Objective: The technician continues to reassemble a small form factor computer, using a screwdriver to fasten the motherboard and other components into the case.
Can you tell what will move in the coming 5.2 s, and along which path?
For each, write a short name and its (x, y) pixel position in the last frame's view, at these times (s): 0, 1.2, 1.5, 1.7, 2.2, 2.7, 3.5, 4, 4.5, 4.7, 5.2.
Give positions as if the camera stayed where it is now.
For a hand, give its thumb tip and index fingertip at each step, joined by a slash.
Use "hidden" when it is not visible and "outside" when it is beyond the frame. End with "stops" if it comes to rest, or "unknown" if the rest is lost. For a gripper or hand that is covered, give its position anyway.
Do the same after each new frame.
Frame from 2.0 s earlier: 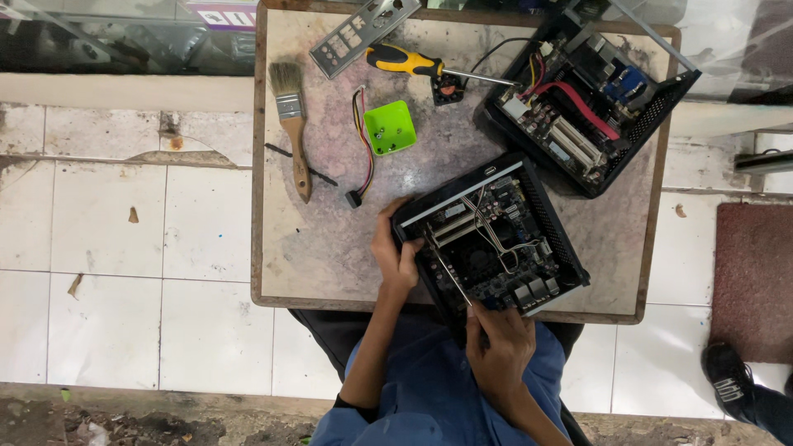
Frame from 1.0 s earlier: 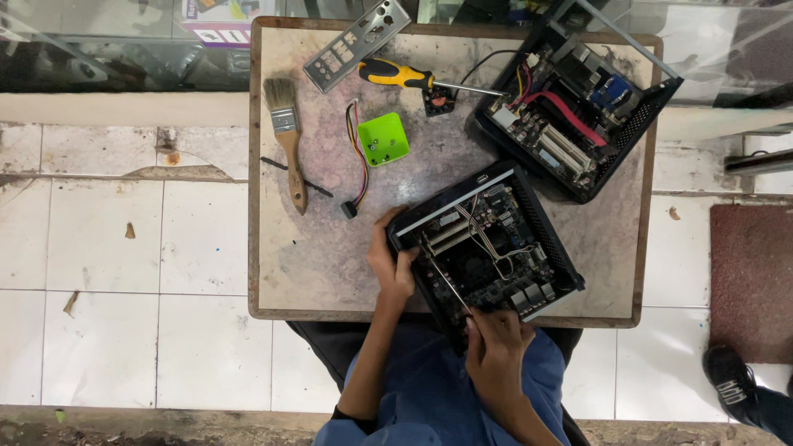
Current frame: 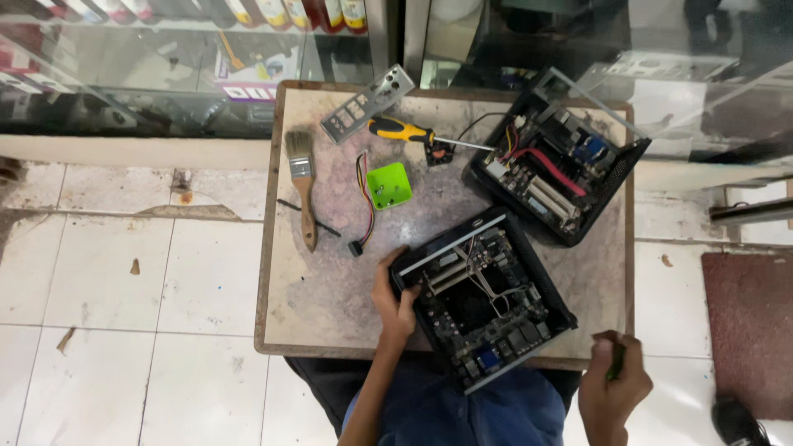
open black mini computer case with fan motherboard: (481, 297) (447, 317) (452, 316) (448, 315) (448, 315) (441, 323) (446, 315) stops
thin green-handled screwdriver: (615, 354) (429, 190) stops
yellow and black screwdriver: (426, 136) (426, 136) (423, 135) (422, 125) (478, 138) (492, 297) (419, 351) stops
left hand: (416, 288)/(403, 250) (381, 338)/(363, 302) (381, 338)/(361, 301) (381, 338)/(362, 302) (381, 337)/(359, 302) (383, 333)/(357, 302) (365, 333)/(360, 300) stops
right hand: (608, 340)/(601, 336) (475, 165)/(473, 154) (473, 148)/(481, 146) (461, 121)/(465, 120) (560, 163)/(548, 152) (549, 290)/(525, 298) (420, 358)/(421, 364) (415, 356)/(414, 363) stops

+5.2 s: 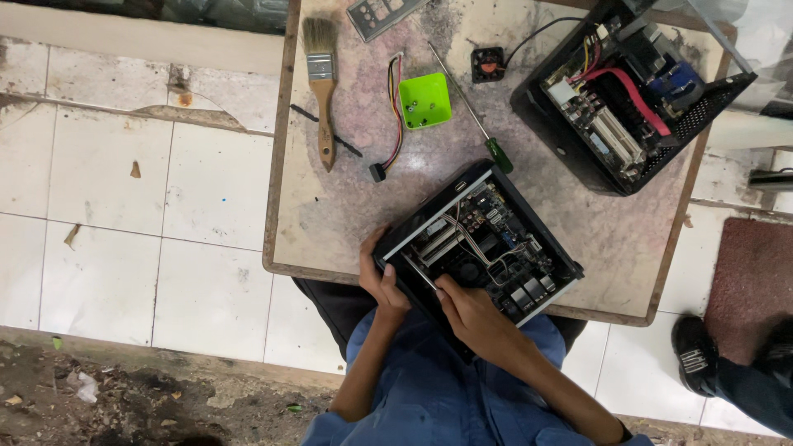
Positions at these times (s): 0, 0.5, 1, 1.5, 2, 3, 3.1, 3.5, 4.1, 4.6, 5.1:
yellow and black screwdriver: (437, 290) (436, 290) (433, 291) (442, 283) (465, 322) (448, 304) (446, 305) (455, 305) stops
left hand: (385, 264)/(382, 230) (382, 264)/(378, 230) (383, 261)/(378, 229) (390, 265)/(380, 227) (455, 297)/(472, 287) (390, 243)/(380, 235) (389, 241)/(382, 236) (388, 242)/(384, 239) (384, 241)/(384, 241) stops
right hand: (438, 295)/(435, 299) (439, 293)/(431, 295) (433, 300)/(419, 285) (444, 288)/(433, 269) (462, 304)/(476, 296) (471, 323)/(466, 339) (469, 321)/(465, 342) (473, 320)/(475, 318) (472, 327)/(467, 310) (465, 335)/(467, 314) (462, 330)/(476, 316)

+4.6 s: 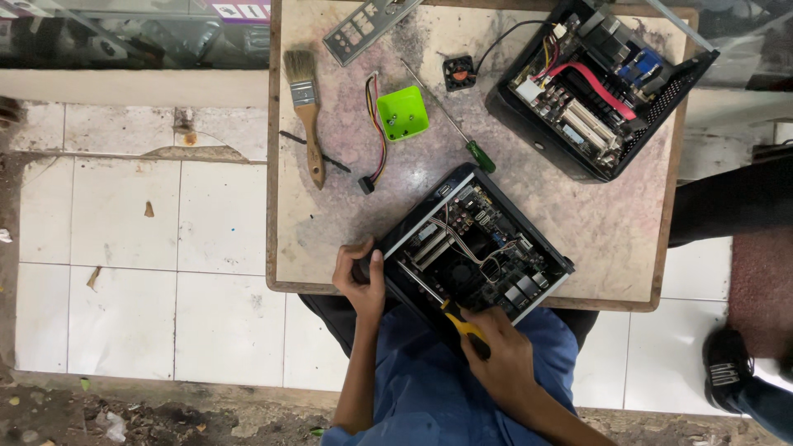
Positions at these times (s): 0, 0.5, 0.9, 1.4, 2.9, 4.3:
yellow and black screwdriver: (447, 307) (448, 303) (539, 279) (520, 201) stops
left hand: (374, 250)/(375, 254) (373, 250)/(374, 251) (371, 252)/(374, 250) (364, 253)/(373, 242) (371, 260)/(375, 237) (371, 246)/(373, 233)
right hand: (466, 335)/(465, 314) (461, 330)/(473, 314) (544, 308)/(556, 280) (517, 234)/(503, 233) (395, 252)/(389, 249) (380, 279)/(410, 293)

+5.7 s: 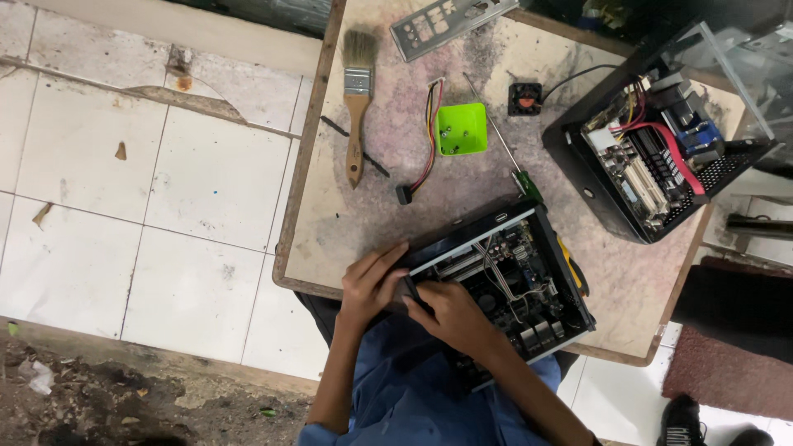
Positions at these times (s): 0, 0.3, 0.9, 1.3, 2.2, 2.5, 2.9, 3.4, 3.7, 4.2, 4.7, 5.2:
yellow and black screwdriver: (560, 243) (560, 243) (560, 243) (563, 252) (454, 331) (454, 333) (455, 331) (451, 326) stops
left hand: (407, 270)/(405, 247) (404, 268)/(404, 246) (404, 263)/(409, 248) (408, 263)/(414, 242) (397, 258)/(405, 241) (399, 261)/(405, 242) (400, 255)/(401, 240) stops
right hand: (406, 302)/(416, 307) (610, 274)/(609, 274) (593, 275)/(597, 259) (572, 283)/(577, 249) (453, 357)/(461, 329) (456, 358)/(460, 331) (457, 357)/(462, 335) (454, 350)/(459, 328) stops

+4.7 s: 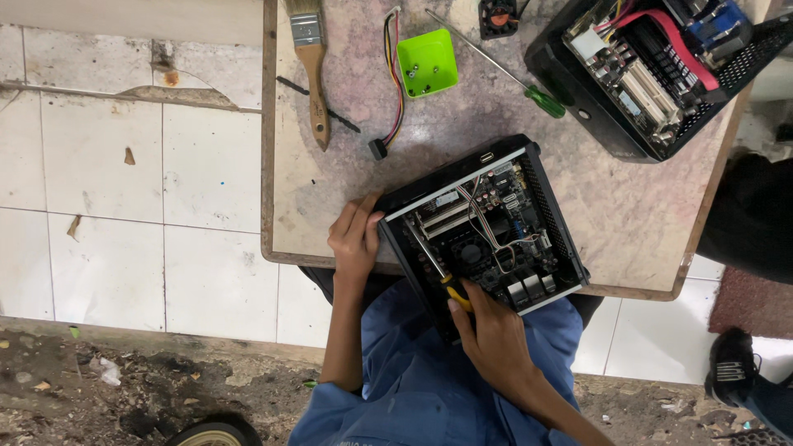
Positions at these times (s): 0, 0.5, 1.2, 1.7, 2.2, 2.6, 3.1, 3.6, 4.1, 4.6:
open black mini computer case with fan motherboard: (481, 237) (481, 236) (482, 236) (483, 236) (483, 236) (479, 240) (480, 240) (480, 242) (479, 243) (492, 256)
yellow and black screwdriver: (447, 280) (447, 280) (449, 281) (451, 280) (452, 278) (457, 276) (453, 280) (453, 281) (472, 291) (501, 306)
left hand: (377, 213)/(378, 195) (379, 213)/(379, 195) (377, 212)/(380, 193) (377, 210)/(381, 193) (377, 210)/(382, 196) (376, 211)/(382, 196) (376, 211)/(382, 195) (377, 211)/(382, 196) (372, 208)/(384, 195) (416, 230)/(409, 200)
right hand: (454, 305)/(459, 284) (454, 305)/(458, 282) (454, 305)/(459, 283) (467, 300)/(457, 283) (449, 299)/(458, 267) (475, 302)/(462, 281) (467, 300)/(459, 284) (458, 309)/(462, 276) (474, 323)/(482, 288) (504, 339)/(514, 300)

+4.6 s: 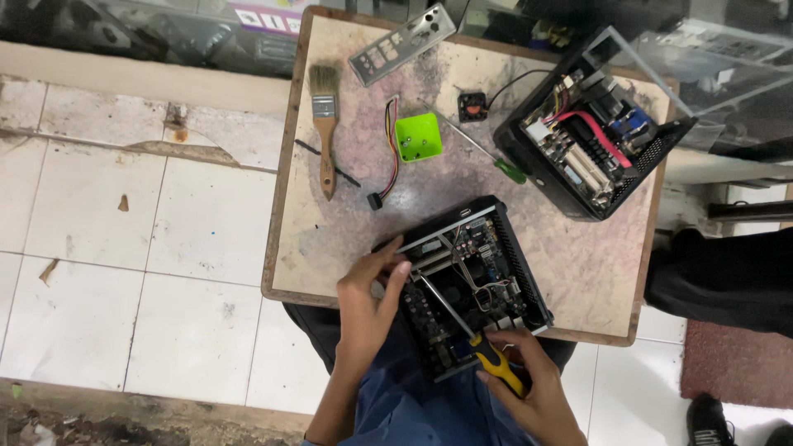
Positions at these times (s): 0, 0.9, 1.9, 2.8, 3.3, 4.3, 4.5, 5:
yellow and black screwdriver: (477, 341) (528, 323) (538, 286) (456, 311) (458, 305) (444, 266) (429, 244) (480, 268)
left hand: (406, 265)/(400, 242) (438, 226)/(439, 203) (392, 257)/(395, 236) (365, 268)/(364, 254) (387, 274)/(369, 272) (389, 286)/(375, 265) stops
right hand: (480, 370)/(487, 335) (522, 348)/(534, 318) (527, 299)/(538, 301) (467, 343)/(464, 299) (475, 333)/(464, 290) (461, 287)/(454, 258) (447, 251)/(453, 240) (502, 298)/(503, 262)

